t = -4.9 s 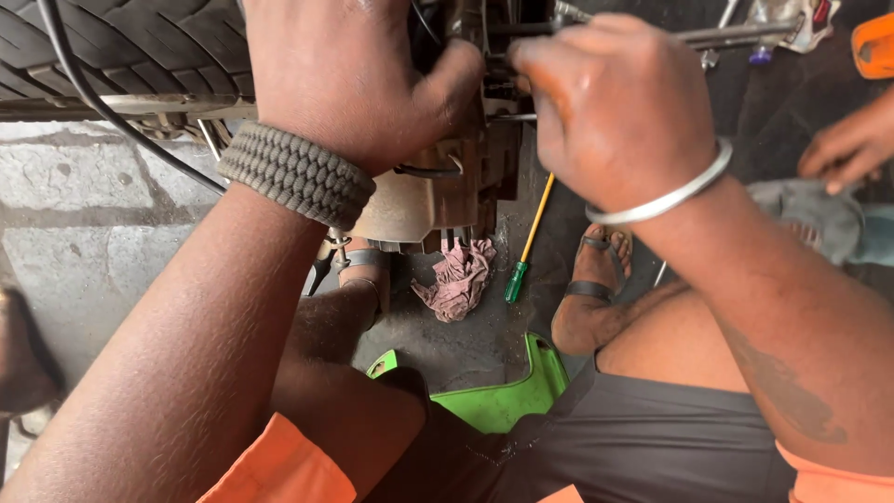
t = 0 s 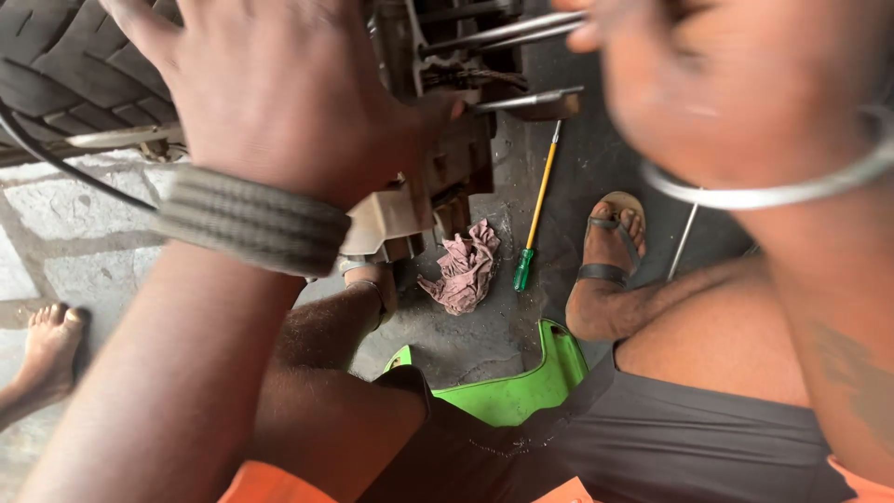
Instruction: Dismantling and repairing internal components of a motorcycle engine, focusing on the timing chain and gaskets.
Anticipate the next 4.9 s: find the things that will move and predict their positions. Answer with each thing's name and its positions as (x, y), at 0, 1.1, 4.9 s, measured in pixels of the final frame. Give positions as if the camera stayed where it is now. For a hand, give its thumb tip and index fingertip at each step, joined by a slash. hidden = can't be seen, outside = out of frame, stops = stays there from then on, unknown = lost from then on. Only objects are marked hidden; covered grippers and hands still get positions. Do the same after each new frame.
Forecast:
flat metal scraper blade: hidden (578, 14) (514, 66)
left hand: (429, 99)/outside (526, 80)/(509, 34) outside
right hand: (620, 13)/(584, 30) (647, 43)/(608, 59) (528, 56)/(526, 53)

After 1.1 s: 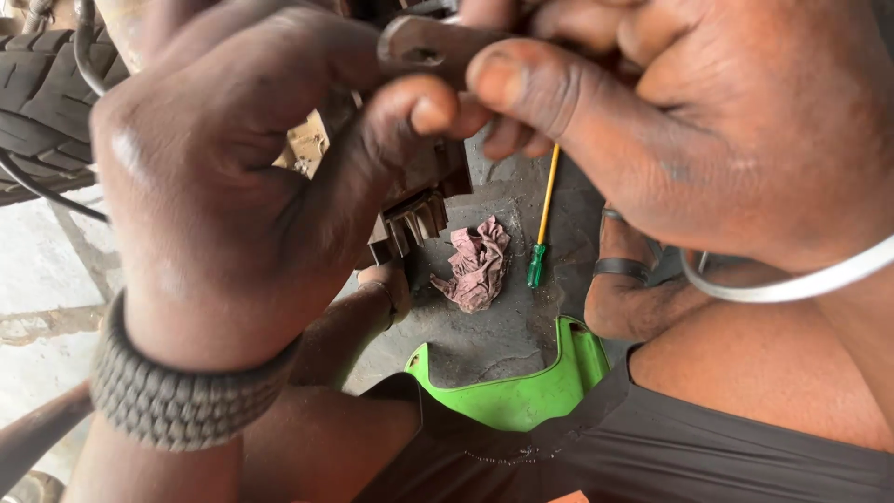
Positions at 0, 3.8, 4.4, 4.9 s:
flat metal scraper blade: (440, 49) (449, 82) (605, 125) (594, 170)
left hand: (388, 126)/(364, 80) (195, 2)/(195, 0) (333, 96)/(340, 66) (577, 204)/(561, 184)
right hand: (524, 68)/(498, 84) (460, 71)/(460, 67) (641, 119)/(630, 111) (628, 192)/(620, 177)

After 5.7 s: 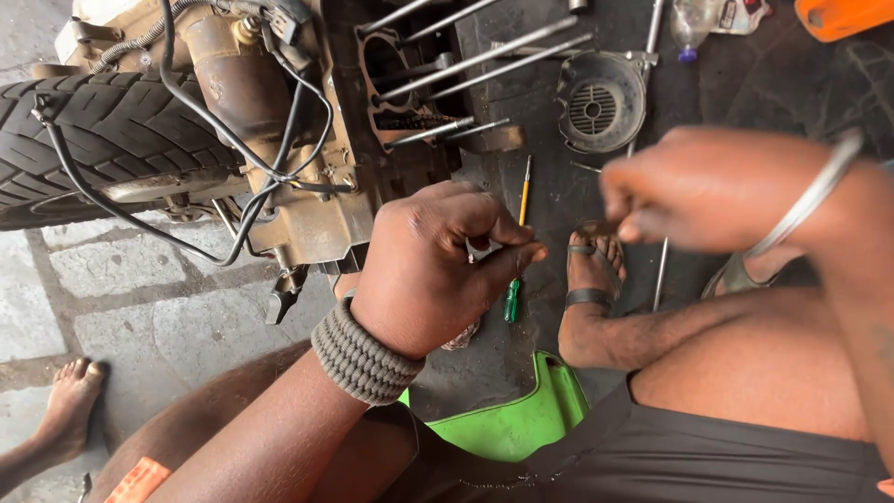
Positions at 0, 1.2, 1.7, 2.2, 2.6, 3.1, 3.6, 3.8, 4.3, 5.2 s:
pink cloth rag: (462, 335) (395, 302) (408, 298) (426, 281) (272, 147) (234, 44) (247, 51) (247, 47) (259, 58) (282, 78)
flat metal scraper blade: (603, 228) hidden hidden (756, 215) (566, 95) (479, 92) (475, 85) (484, 104) (510, 155) hidden
left hand: (539, 257)/(519, 243) (481, 339)/(457, 333) (461, 265)/(447, 271) (524, 301)/(499, 299) (286, 156)/(267, 164) (382, 94)/(399, 65) (404, 110)/(417, 69) (415, 107)/(428, 69) (392, 53)/(408, 44) (396, 67)/(431, 53)

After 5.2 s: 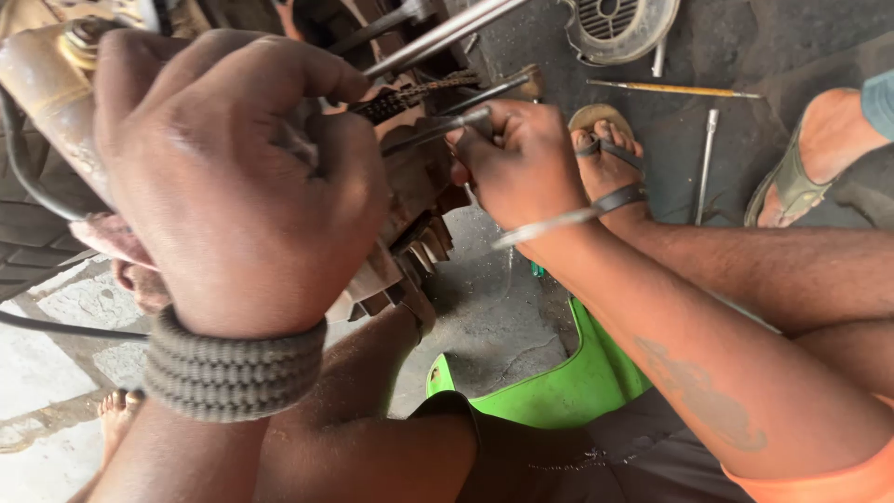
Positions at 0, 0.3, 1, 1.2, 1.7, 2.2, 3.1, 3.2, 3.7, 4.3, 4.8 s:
pink cloth rag: (123, 254) (111, 249) (110, 251) (108, 252) (101, 254) (111, 258) (106, 235) (110, 230) (86, 231) (75, 228) (108, 221)
left hand: (287, 155)/(328, 118) (268, 160)/(314, 113) (253, 165)/(309, 120) (263, 157)/(319, 113) (264, 153)/(314, 117) (262, 153)/(314, 112) (268, 155)/(315, 122) (270, 152)/(316, 120) (285, 168)/(312, 149) (293, 200)/(312, 185) (288, 133)/(329, 99)
right hand: (451, 135)/(454, 152) (457, 125)/(455, 127) (444, 120)/(448, 123) (439, 123)/(441, 134) (440, 114)/(445, 122) (443, 107)/(446, 136) (443, 84)/(454, 125) (443, 81)/(454, 128) (453, 81)/(458, 120) (450, 82)/(457, 115) (445, 80)/(458, 111)

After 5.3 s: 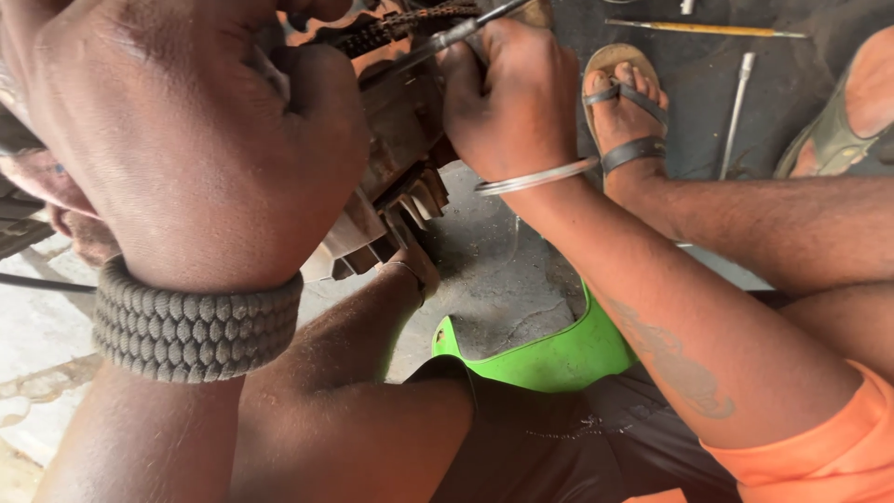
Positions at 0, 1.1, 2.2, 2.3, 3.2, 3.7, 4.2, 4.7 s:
pink cloth rag: (59, 198) (37, 222) (79, 282) (72, 273) (79, 248) (80, 267) (88, 260) (61, 253)
left hand: (257, 99)/(302, 59) (234, 104)/(279, 71) (205, 135)/(251, 94) (210, 135)/(254, 94) (228, 126)/(274, 82) (228, 122)/(281, 72) (240, 119)/(293, 69) (232, 117)/(284, 81)
right hand: (461, 43)/(471, 81) (442, 63)/(449, 95) (434, 50)/(443, 78) (440, 56)/(442, 84) (444, 73)/(442, 91) (431, 68)/(428, 88) (426, 71)/(435, 110) (448, 78)/(456, 70)

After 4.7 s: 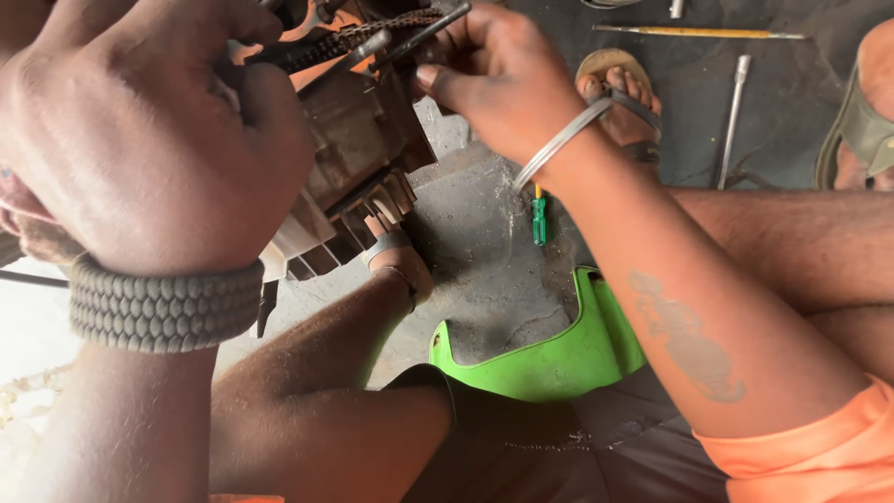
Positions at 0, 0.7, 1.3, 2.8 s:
pink cloth rag: (31, 224) (4, 222) (13, 216) (13, 208)
flat metal scraper blade: (408, 75) (400, 105) (396, 80) (368, 99)
left hand: (198, 104)/(246, 70) (202, 125)/(227, 78) (227, 87)/(224, 98) (221, 80)/(223, 95)
right hand: (423, 71)/(430, 63) (416, 99)/(416, 69) (449, 81)/(412, 66) (386, 85)/(402, 106)

